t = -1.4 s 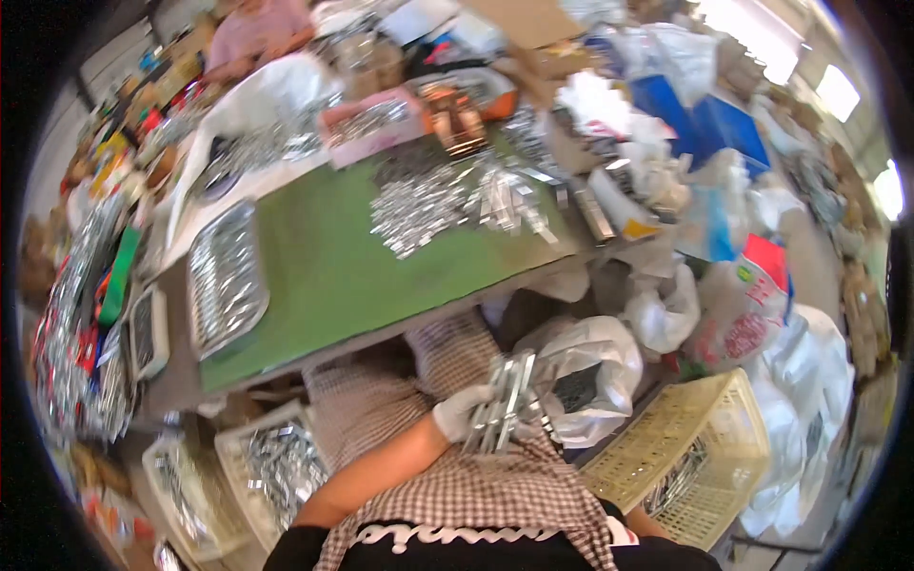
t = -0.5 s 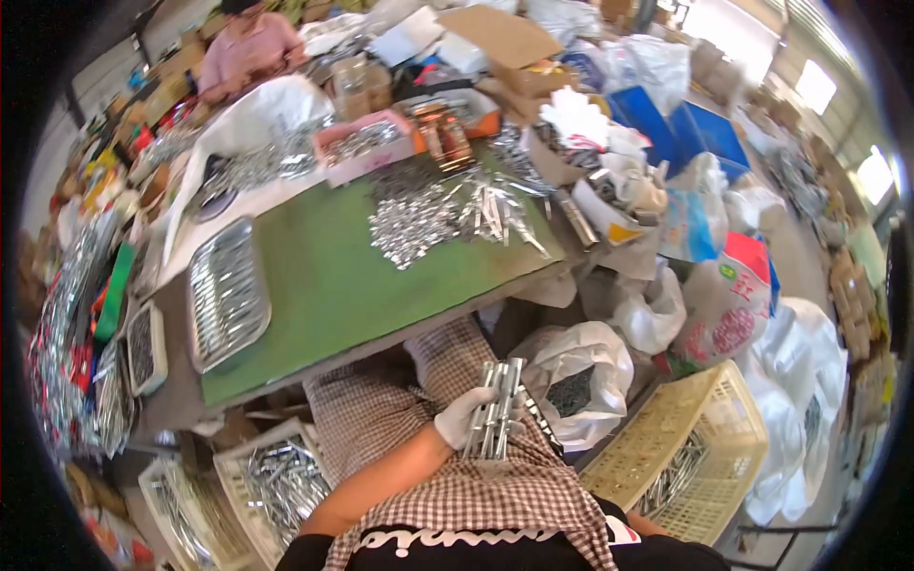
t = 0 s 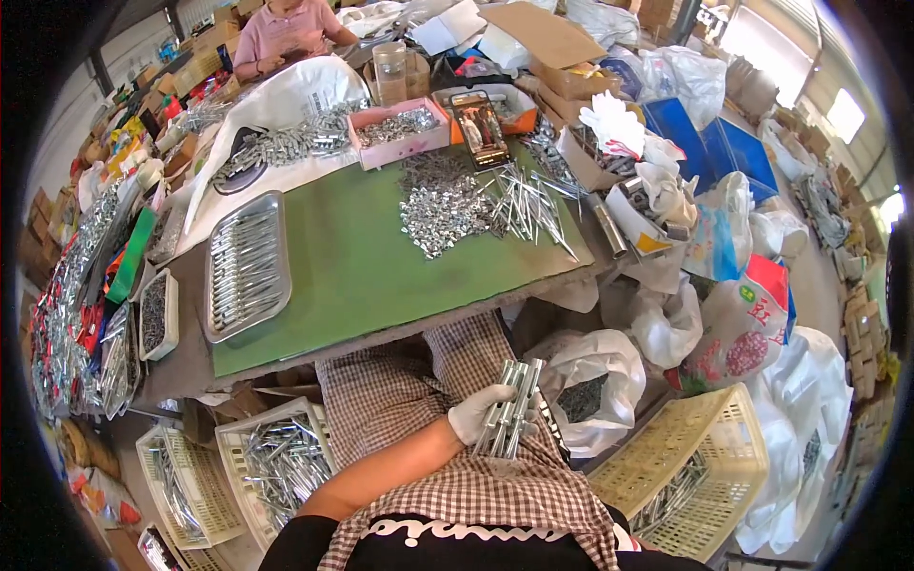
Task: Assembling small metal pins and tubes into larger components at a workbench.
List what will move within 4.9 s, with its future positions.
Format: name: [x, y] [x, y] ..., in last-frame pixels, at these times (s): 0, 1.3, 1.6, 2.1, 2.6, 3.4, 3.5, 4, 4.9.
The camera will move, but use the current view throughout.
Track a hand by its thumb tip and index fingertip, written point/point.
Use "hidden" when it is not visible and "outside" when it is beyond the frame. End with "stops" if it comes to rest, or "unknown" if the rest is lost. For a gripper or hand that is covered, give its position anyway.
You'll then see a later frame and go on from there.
bundle of metal tubes: [508, 408] [479, 391] [395, 330] [375, 264] [347, 284] [322, 326] [331, 325] [323, 348] [310, 359]
long metal pin: hidden hidden hidden hidden hidden [237, 242] [236, 245] [218, 245] [238, 288]
left hand: [506, 389]/[536, 388] [475, 369]/[498, 366] [431, 350]/[397, 284] [407, 284]/[341, 233] [383, 302]/[328, 260] [289, 306]/[304, 318] [286, 308]/[303, 310] [278, 322]/[296, 316] [274, 323]/[290, 316]
right hand: [684, 446]/[672, 437] [490, 402]/[493, 368] [445, 363]/[452, 270] [346, 290]/[355, 209] [326, 295]/[306, 237] [239, 246]/[240, 236] [236, 246]/[235, 233] [221, 242]/[210, 201] [250, 297]/[238, 281]

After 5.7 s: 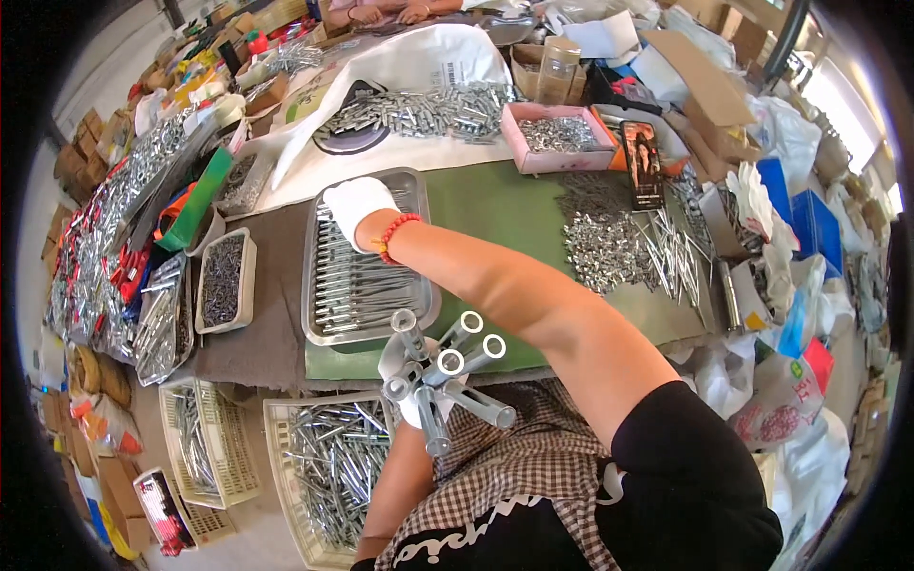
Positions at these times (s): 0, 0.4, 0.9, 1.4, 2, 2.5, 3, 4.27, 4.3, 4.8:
bundle of metal tubes: [440, 374] [443, 366] [434, 371] [426, 370] [425, 372] [404, 377] [404, 364] [430, 351] [427, 355] [415, 368]
long metal pin: [331, 211] [393, 157] [492, 269] [473, 284] [465, 311] hidden hidden hidden hidden hidden
long metal pin: hidden hidden hidden hidden hidden [333, 203] [368, 171] hidden hidden hidden
left hand: [401, 342]/[415, 344] [409, 338]/[421, 347] [388, 331]/[404, 342] [386, 334]/[407, 347] [390, 342]/[403, 350] [383, 349]/[392, 346] [379, 355]/[390, 338] [384, 335]/[393, 336] [382, 336]/[394, 336] [381, 338]/[409, 329]
right hand: [342, 211]/[340, 206] [392, 179]/[391, 145] [495, 285]/[489, 244] [476, 307]/[464, 279] [443, 322]/[407, 303] [337, 199]/[337, 197] [368, 180]/[361, 153] [413, 192]/[406, 183] [398, 190]/[393, 183] [343, 191]/[341, 188]

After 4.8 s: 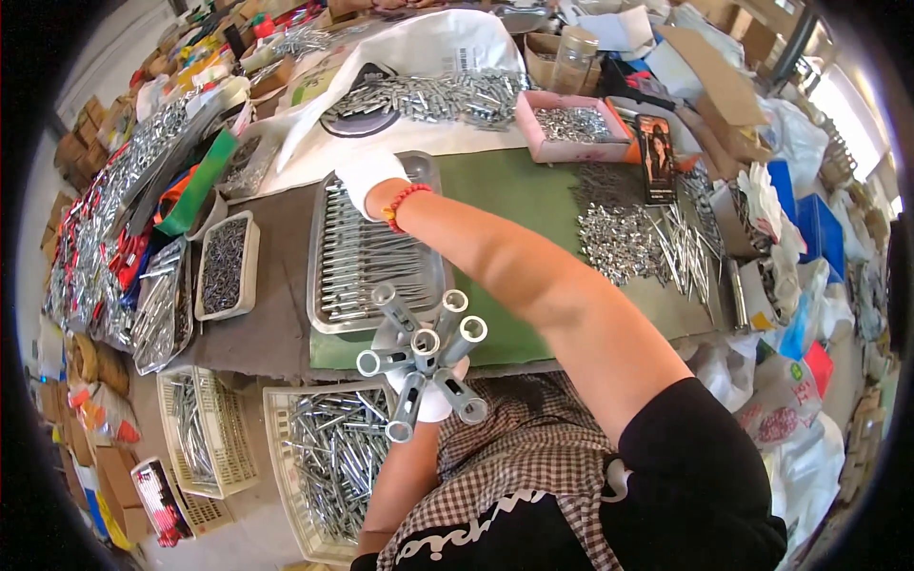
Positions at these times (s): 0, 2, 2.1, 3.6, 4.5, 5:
bundle of metal tubes: [424, 357] [440, 345] [444, 341] [473, 327] [496, 325] [494, 321]
long metal pin: hidden hidden hidden [428, 160] [453, 288] [477, 268]
left hand: [389, 325]/[419, 317] [372, 327]/[406, 317] [379, 325]/[410, 316] [417, 319]/[436, 292] [495, 335]/[442, 287] [499, 335]/[446, 286]
right hand: [352, 174]/[350, 172] [439, 272]/[411, 237] [433, 228]/[413, 203] [432, 146]/[417, 124] [464, 316]/[398, 264] [436, 304]/[367, 275]

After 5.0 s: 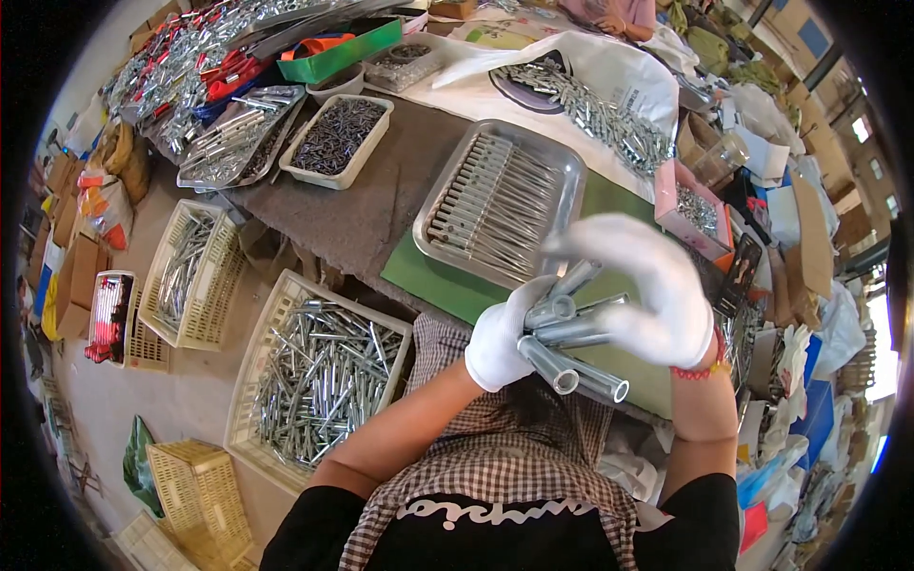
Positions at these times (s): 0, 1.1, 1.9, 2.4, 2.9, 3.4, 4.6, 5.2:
bundle of metal tubes: [567, 328] [544, 315] [524, 297] [522, 287] [534, 291] [492, 280] [509, 288] [553, 292]
long metal pin: hidden [502, 127] [709, 271] [705, 354] [639, 337] [571, 321] hidden hidden
long metal pin: hidden hidden hidden hidden hidden hidden [512, 124] [669, 294]
left hand: [562, 343]/[545, 277] [538, 331]/[522, 278] [535, 320]/[505, 268] [545, 324]/[514, 267] [553, 318]/[532, 273] [523, 307]/[491, 260] [521, 314]/[493, 265] [568, 326]/[535, 272]
right hand: [595, 287]/[566, 229] [503, 136]/[509, 131] [729, 269]/[749, 179] [686, 364]/[753, 303] [618, 352]/[633, 318] [598, 363]/[594, 321] [508, 127]/[509, 118] [644, 317]/[690, 213]

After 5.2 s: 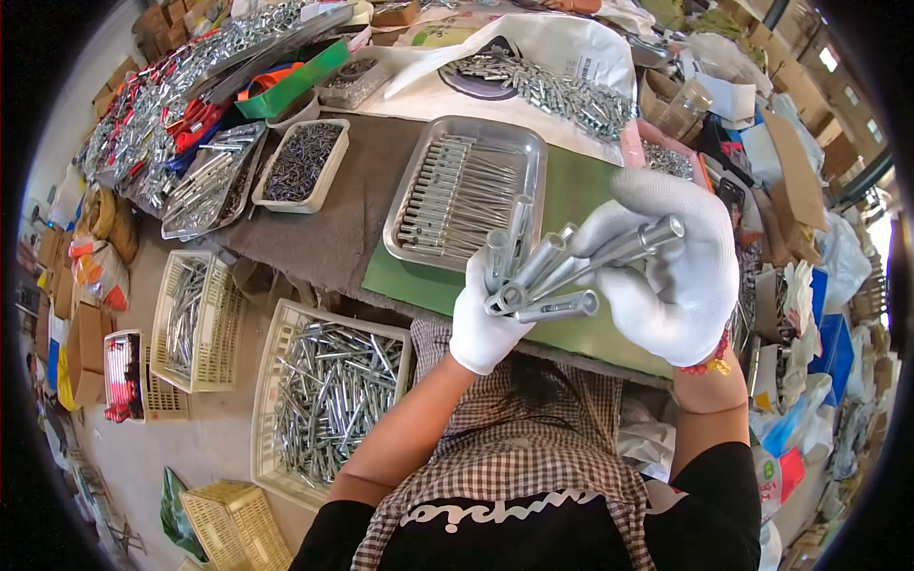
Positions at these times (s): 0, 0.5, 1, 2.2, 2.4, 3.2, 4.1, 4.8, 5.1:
bundle of metal tubes: [531, 271] [520, 280] [487, 244] [615, 300] [611, 314] [643, 277] [583, 180] [597, 190] [600, 202]
long metal pin: [621, 248] [559, 275] hidden hidden hidden hidden hidden hidden hidden
left hand: [553, 303]/[509, 255] [550, 297]/[503, 247] [457, 271]/[489, 255] [614, 329]/[603, 269] [615, 339]/[619, 280] [627, 292]/[645, 251] [581, 190]/[581, 165] [604, 221]/[600, 168] [609, 235]/[606, 172]
right hand: [602, 277]/[625, 159] [544, 296]/[522, 247] [520, 302]/[482, 253] [583, 328]/[674, 252] [580, 341]/[667, 261] [700, 264]/[654, 224] [602, 178]/[611, 170] [616, 189]/[615, 172] [633, 194]/[624, 179]

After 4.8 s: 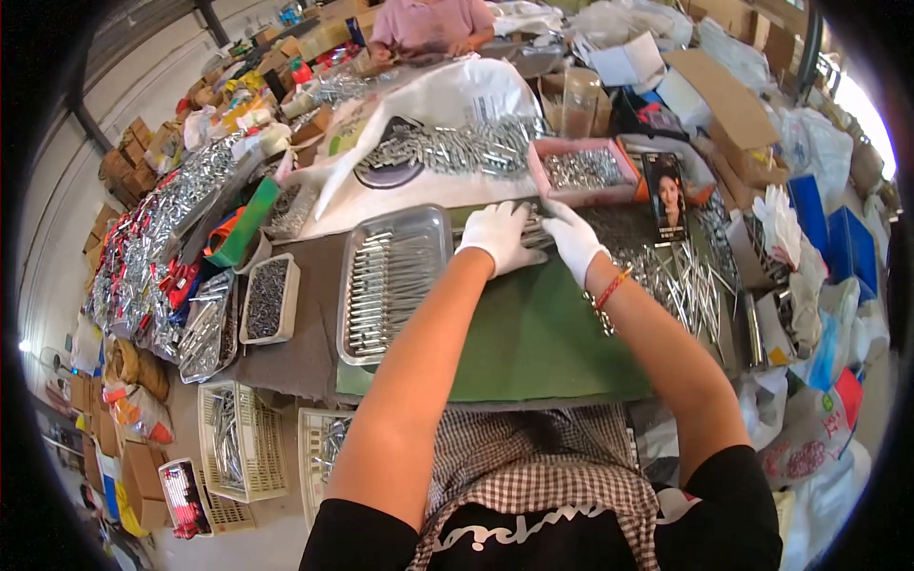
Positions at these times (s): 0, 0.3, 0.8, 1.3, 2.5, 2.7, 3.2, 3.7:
bundle of metal tubes: [526, 228] [532, 239] [527, 248] [530, 245] [512, 247] stops
clear glass drinking bottle: [578, 103] [578, 103] [578, 103] [578, 103] [612, 75] [624, 184] [576, 416] [577, 444]
left hand: [541, 256]/[521, 207] [550, 268]/[529, 207] [531, 284]/[527, 211] [531, 225]/[520, 198] [553, 396]/[555, 347] [580, 373]/[541, 286] [593, 461]/[570, 383] [591, 451]/[599, 415]
right hand: [542, 221]/[540, 201] [560, 217]/[549, 205] [560, 212]/[545, 210] [561, 204]/[548, 206] [603, 60]/[620, 40] [639, 169]/[620, 124] [607, 474]/[587, 350] [612, 472]/[569, 417]

